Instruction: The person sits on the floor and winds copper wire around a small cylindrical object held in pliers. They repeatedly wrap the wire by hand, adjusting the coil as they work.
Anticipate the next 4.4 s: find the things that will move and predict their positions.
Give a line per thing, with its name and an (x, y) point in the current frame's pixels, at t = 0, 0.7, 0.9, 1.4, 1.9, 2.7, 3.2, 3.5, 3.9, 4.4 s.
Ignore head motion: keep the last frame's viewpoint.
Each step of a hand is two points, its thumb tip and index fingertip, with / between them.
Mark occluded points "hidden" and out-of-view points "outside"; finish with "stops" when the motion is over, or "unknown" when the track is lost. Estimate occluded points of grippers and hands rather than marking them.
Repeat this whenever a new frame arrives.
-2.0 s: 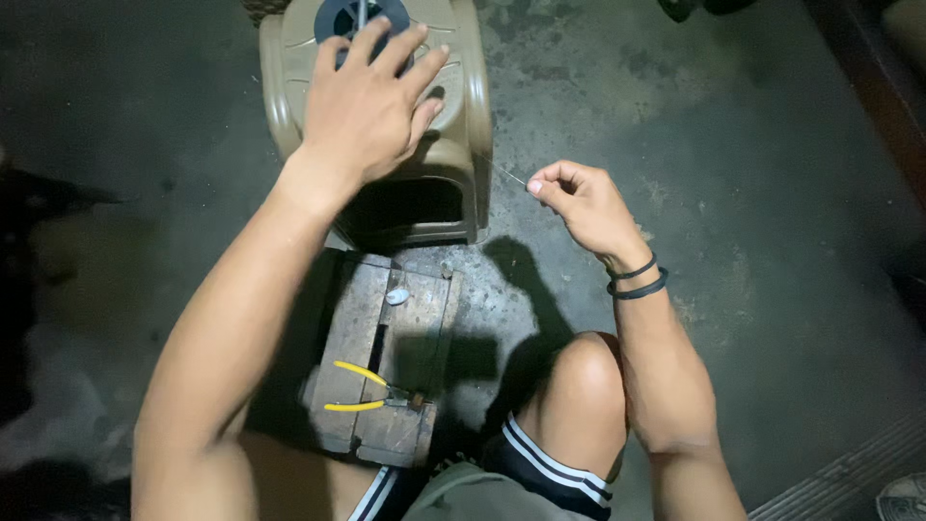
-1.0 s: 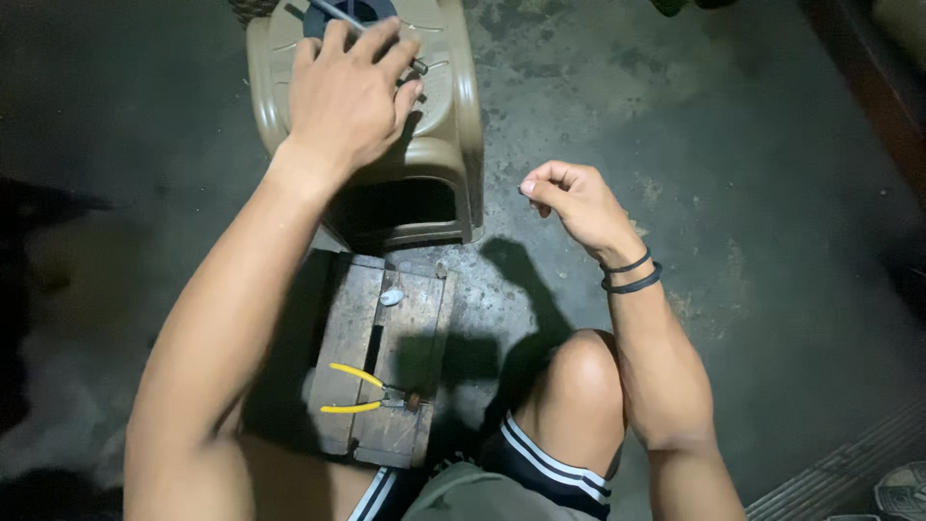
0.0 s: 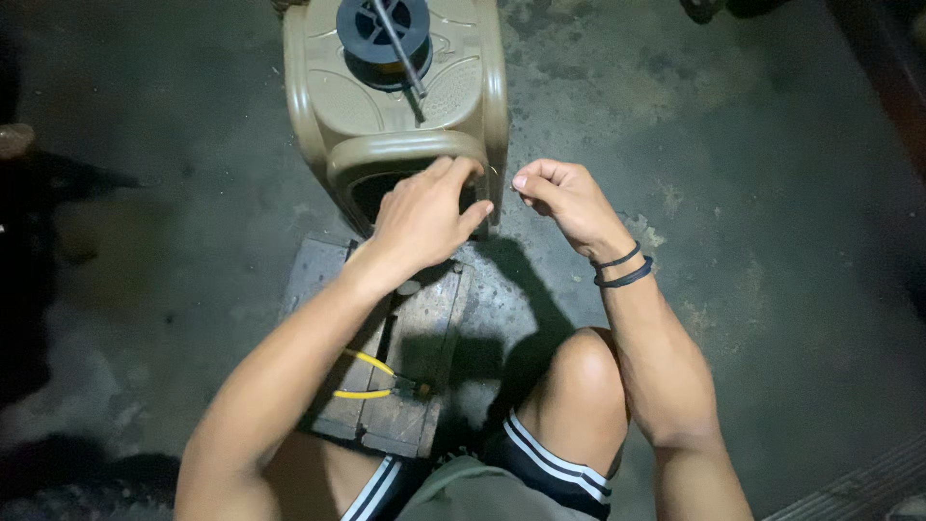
black spool of copper wire: (385, 38) (385, 38) (385, 38) (385, 38) (385, 38) (384, 30) (391, 12) (386, 37) (405, 49) (405, 49)
metal rod: (396, 43) (396, 43) (396, 43) (396, 43) (396, 43) (384, 21) (389, 14) (385, 35) (403, 30) (422, 24)
thin copper wire strand: (502, 175) (491, 178) (488, 177) (488, 177) (530, 189) (577, 195) (555, 176) (555, 177) (549, 175) (537, 175)
left hand: (482, 205)/(477, 171) (461, 182)/(467, 167) (465, 196)/(473, 174) (458, 186)/(462, 188) (455, 190)/(465, 195) (392, 91)/(378, 67) (416, 77)/(423, 24) (397, 102)/(381, 107) (402, 53)/(381, 20) (376, 57)/(380, 22)
right hand: (518, 183)/(513, 185) (506, 184)/(503, 180) (504, 183)/(502, 178) (502, 177)/(501, 176) (541, 189)/(544, 188) (588, 193)/(590, 205) (576, 186)/(580, 196) (580, 185)/(582, 197) (567, 182)/(570, 191) (551, 181)/(554, 188)

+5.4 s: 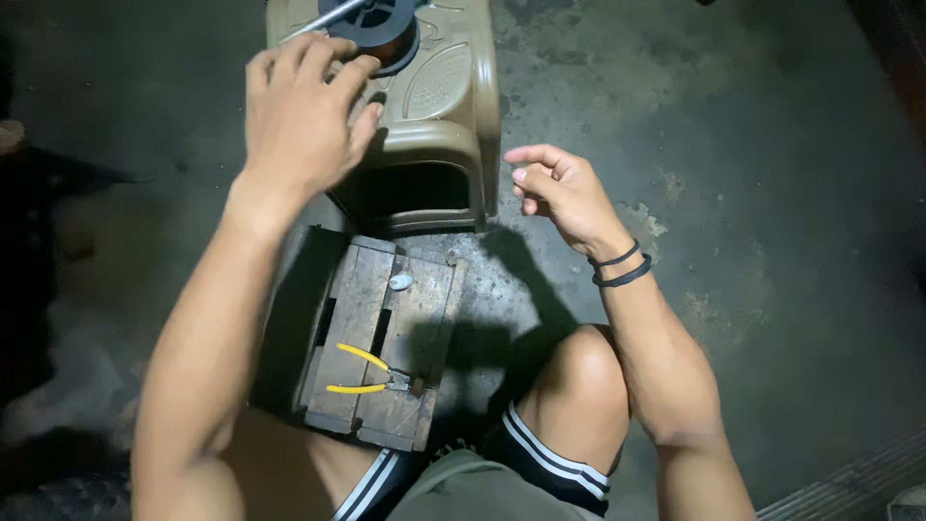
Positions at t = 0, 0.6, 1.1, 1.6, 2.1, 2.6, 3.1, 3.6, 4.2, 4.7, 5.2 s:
yellow-handled pliers: (379, 375) (379, 375) (379, 375) (379, 375) (379, 375) (379, 375) (387, 374) (386, 374) (383, 368) (392, 386) (403, 445)
small copper coil bobbin with metal pins: (417, 385) (417, 385) (417, 385) (417, 385) (417, 385) (417, 385) (421, 379) (415, 374) (415, 371) (426, 385) (454, 446)
black spool of copper wire: (373, 29) (369, 32) (369, 32) (365, 16) (368, 28) (412, 61) hidden hidden hidden hidden hidden
metal rod: (336, 14) (412, 19) (412, 19) (381, 9) (368, 24) hidden hidden hidden hidden hidden hidden
thin copper wire strand: (511, 168) (481, 153) (459, 132) (524, 150) (516, 163) (502, 165) (488, 161) (483, 171) (481, 167) (479, 168) hidden
left hand: (380, 103)/(372, 56) (463, 161)/(465, 141) (445, 150)/(444, 142) (433, 94)/(445, 40) (402, 88)/(394, 74) unknown
right hand: (516, 171)/(508, 162) (495, 158)/(494, 141) (475, 120)/(472, 117) (534, 153)/(536, 163) (530, 165)/(531, 170) (511, 168)/(508, 173) (493, 169)/(497, 160) (486, 179)/(488, 168) (485, 179)/(485, 165) (485, 179)/(484, 167) (493, 257)/(490, 228)

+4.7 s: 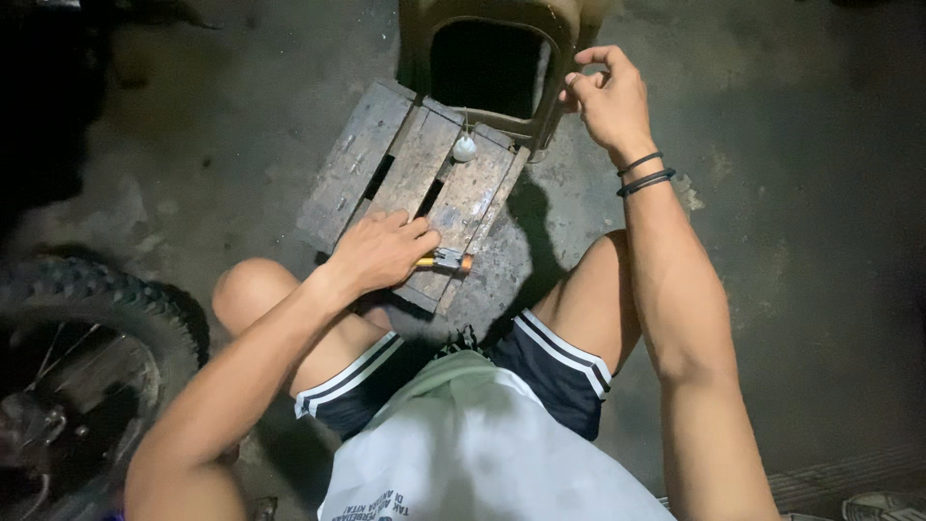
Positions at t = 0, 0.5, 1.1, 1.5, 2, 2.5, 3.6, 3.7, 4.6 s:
yellow-handled pliers: (433, 258) (462, 268) (479, 302) (489, 300) (492, 320) (485, 316) (453, 171) (454, 171) (465, 214)
small copper coil bobbin with metal pins: (466, 263) (512, 276) (555, 318) (556, 314) (563, 335) (560, 330) (505, 156) (505, 159) (516, 212)
thin copper wire strand: (572, 65) hidden hidden hidden hidden (568, 296) (516, 194) (518, 195) (525, 186)
left hand: (425, 249)/(423, 244) (437, 244)/(450, 244) (467, 276)/(474, 269) (449, 260)/(478, 267) (446, 266)/(472, 286) (452, 266)/(464, 283) (421, 159)/(418, 160) (425, 160)/(420, 159) (445, 189)/(436, 193)
right hand: (575, 77)/(577, 66) (603, 99)/(611, 66) (541, 338)/(574, 297) (545, 324)/(579, 296) (609, 307)/(572, 286) (587, 286)/(578, 285) (535, 206)/(531, 217) (541, 205)/(537, 217) (533, 160)/(532, 168)

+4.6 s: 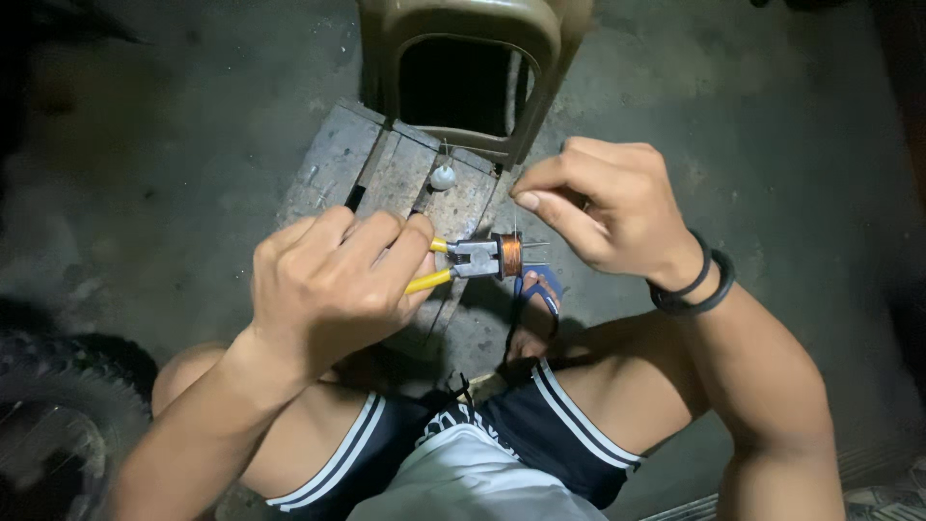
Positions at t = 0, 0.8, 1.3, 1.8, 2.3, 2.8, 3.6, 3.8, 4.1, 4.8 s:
yellow-handled pliers: (450, 260) (430, 213) (442, 264) (426, 226) (445, 273) (416, 208) (412, 215) (418, 209) (415, 202) (383, 203)
small copper coil bobbin with metal pins: (509, 255) (483, 198) (505, 257) (482, 210) (504, 267) (470, 194) (471, 201) (473, 196) (470, 186) (437, 185)
thin copper wire strand: (515, 220) (501, 231) (502, 219) (497, 240) (504, 226) (489, 230) (482, 229) (487, 228) (491, 231) (483, 212)
left hand: (424, 233)/(413, 234) (403, 201)/(386, 204) (394, 234)/(399, 248) (386, 207)/(382, 220) (395, 234)/(406, 251) (393, 198)/(371, 199) (384, 201)/(362, 215) (381, 195)/(362, 215) (378, 193)/(361, 210) (358, 195)/(353, 194)
right hand: (524, 191)/(522, 198) (520, 244)/(525, 246) (511, 195)/(507, 205) (514, 263)/(516, 258) (510, 205)/(508, 209) (509, 260)/(513, 252) (495, 239)/(496, 240) (509, 239)/(511, 246) (513, 255)/(513, 248) (519, 220)/(513, 223)

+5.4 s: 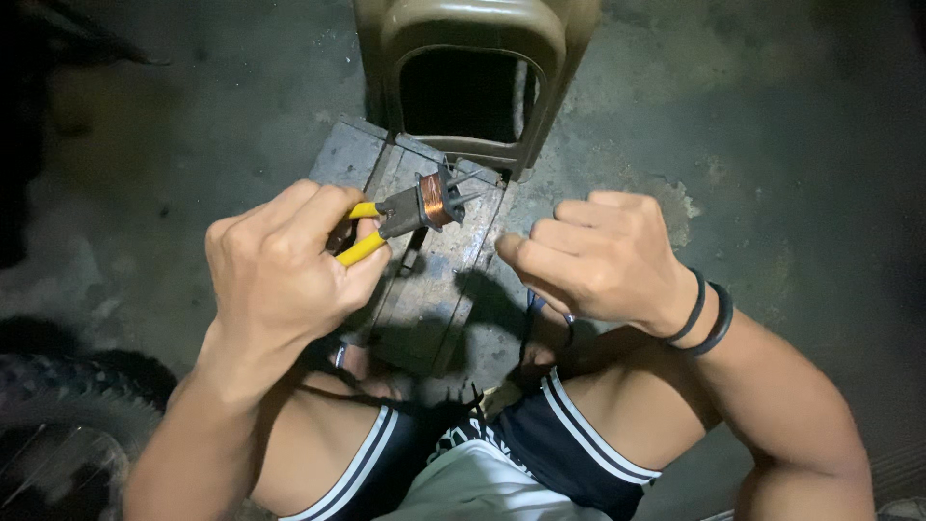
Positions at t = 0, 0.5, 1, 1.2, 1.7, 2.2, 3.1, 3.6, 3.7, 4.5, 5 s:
yellow-handled pliers: (380, 223) (394, 214) (425, 234) (441, 257) (428, 257) (420, 229) (407, 230) (428, 244) (435, 255) (410, 222) (432, 250)
small copper coil bobbin with metal pins: (435, 200) (448, 188) (474, 214) (496, 244) (490, 243) (475, 210) (467, 209) (485, 228) (495, 242) (466, 200) (491, 234)
thin copper wire strand: (483, 234) (487, 250) (500, 237) (506, 228) (490, 217) (497, 243) (482, 247) (500, 243) (503, 226) (484, 244) (494, 209)
left hand: (353, 220)/(356, 214) (363, 215)/(352, 218) (406, 229)/(372, 241) (389, 246)/(388, 273) (375, 242)/(374, 264) (379, 229)/(364, 243) (359, 224)/(351, 240) (363, 238)/(370, 262) (368, 251)/(377, 272) (369, 217)/(356, 232) (386, 237)/(378, 255)
right hand: (522, 246)/(509, 246) (526, 258)/(517, 276) (532, 288)/(521, 250) (539, 219)/(525, 227) (503, 232)/(493, 237) (521, 278)/(522, 256) (497, 262)/(496, 264) (531, 239)/(527, 251) (525, 214)/(533, 235) (505, 258)/(504, 261) (520, 205)/(509, 213)

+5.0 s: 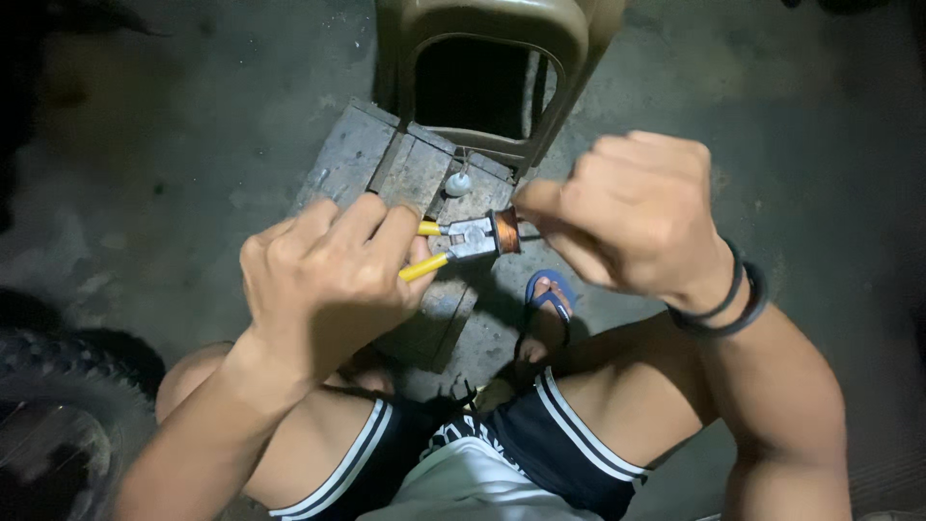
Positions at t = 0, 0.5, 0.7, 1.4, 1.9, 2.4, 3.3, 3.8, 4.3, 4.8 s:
yellow-handled pliers: (444, 243) (424, 222) (423, 214) (447, 252) (425, 210) (437, 226) (431, 230) (454, 260) (430, 231) (449, 256)
small copper coil bobbin with metal pins: (505, 230) (487, 204) (484, 195) (510, 243) (485, 190) (492, 208) (493, 209) (518, 249) (492, 210) (513, 244)
thin copper wire strand: (514, 204) (499, 234) (498, 236) (513, 202) (495, 225) (505, 224) (502, 243) (518, 212) (500, 246) (522, 230)
left hand: (398, 228)/(389, 245) (383, 205)/(367, 234) (392, 205)/(369, 223) (389, 234)/(387, 267) (412, 214)/(380, 210) (422, 213)/(386, 225) (393, 216)/(383, 229) (409, 234)/(395, 264) (396, 211)/(378, 230) (399, 237)/(390, 262)
right hand: (542, 202)/(528, 210) (503, 236)/(512, 237) (510, 242)/(515, 250) (526, 174)/(522, 187) (502, 230)/(506, 235) (528, 228)/(534, 236) (517, 254)/(516, 258) (544, 202)/(535, 206) (513, 252)/(513, 259) (545, 240)/(535, 235)

